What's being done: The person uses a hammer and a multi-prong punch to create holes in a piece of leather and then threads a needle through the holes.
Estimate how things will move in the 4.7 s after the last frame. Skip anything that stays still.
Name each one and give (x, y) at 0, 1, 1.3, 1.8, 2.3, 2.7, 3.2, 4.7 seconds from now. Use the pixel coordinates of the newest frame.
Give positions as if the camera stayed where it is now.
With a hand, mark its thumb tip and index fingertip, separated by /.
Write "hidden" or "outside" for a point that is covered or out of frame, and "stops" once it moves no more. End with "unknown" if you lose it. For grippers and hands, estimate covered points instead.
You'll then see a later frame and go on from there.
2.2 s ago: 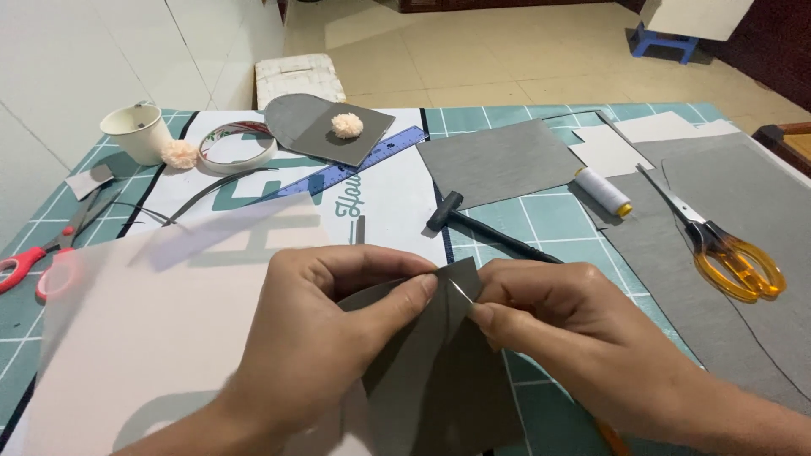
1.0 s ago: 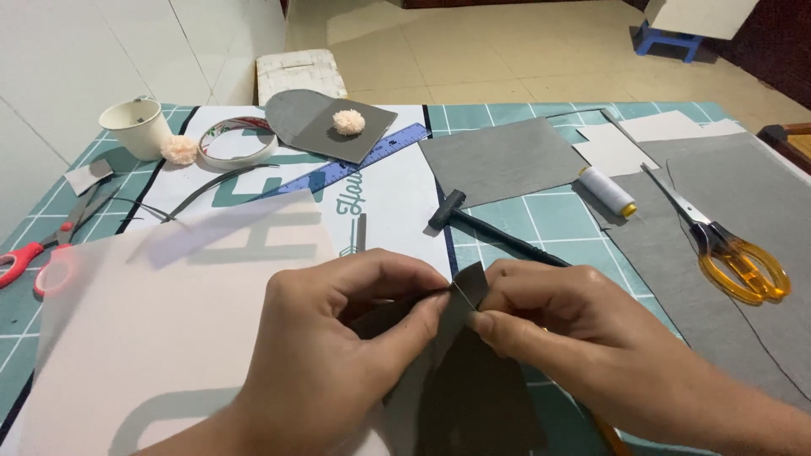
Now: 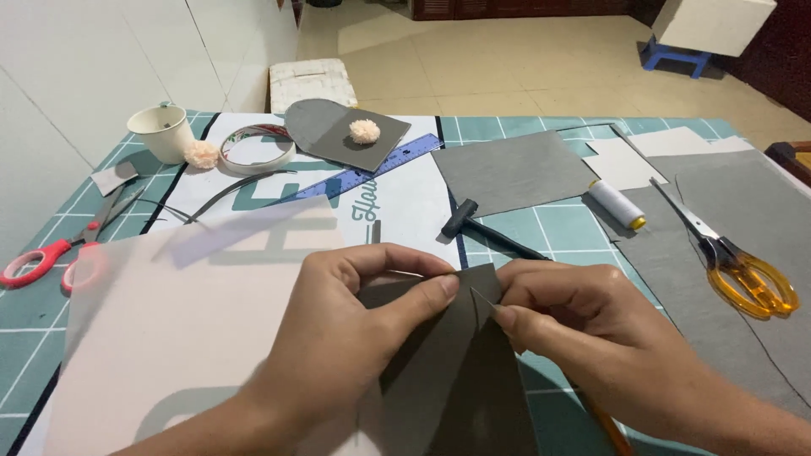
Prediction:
dark gray rectangular leather piece: (450, 370) (465, 366) (465, 368) (467, 368) (468, 370) (473, 371) (475, 368) (465, 369)
left hand: (458, 282)/(456, 282) (467, 297)/(462, 290) (468, 302)/(464, 293) (472, 300)/(467, 294) (473, 302)/(468, 293) (461, 307)/(469, 304) (473, 308)/(479, 293) (464, 294)/(464, 292)
right hand: (499, 308)/(504, 358) (501, 311)/(518, 362) (501, 314)/(512, 363) (503, 311)/(520, 363) (505, 313)/(520, 363) (502, 317)/(512, 368) (506, 296)/(494, 335) (503, 305)/(513, 360)

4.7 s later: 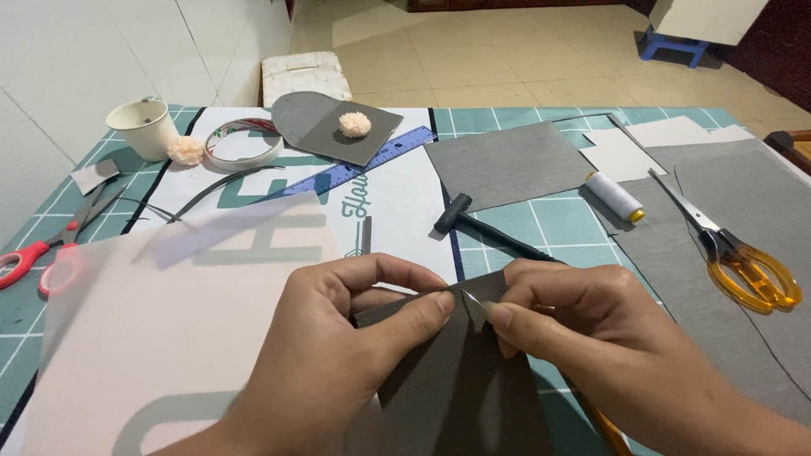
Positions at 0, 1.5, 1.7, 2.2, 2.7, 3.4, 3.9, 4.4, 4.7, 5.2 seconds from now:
dark gray rectangular leather piece: (454, 375) (455, 378) (456, 379) (467, 378) (496, 387) (462, 368) (469, 366) stops
left hand: (452, 296)/(453, 294) (460, 293)/(461, 290) (456, 303)/(458, 300) (452, 326)/(455, 307) (478, 355)/(488, 332) (451, 291)/(465, 280) (457, 302)/(464, 286) (457, 305)/(462, 292) (460, 307)/(467, 291) (462, 308)/(469, 292)
right hand: (493, 307)/(504, 364) (492, 311)/(504, 366) (493, 312)/(505, 367) (491, 312)/(484, 361) (489, 297)/(488, 352) (486, 302)/(485, 355) (497, 280)/(512, 356) (497, 282)/(523, 358) (497, 282)/(529, 361) (496, 282)/(529, 361)

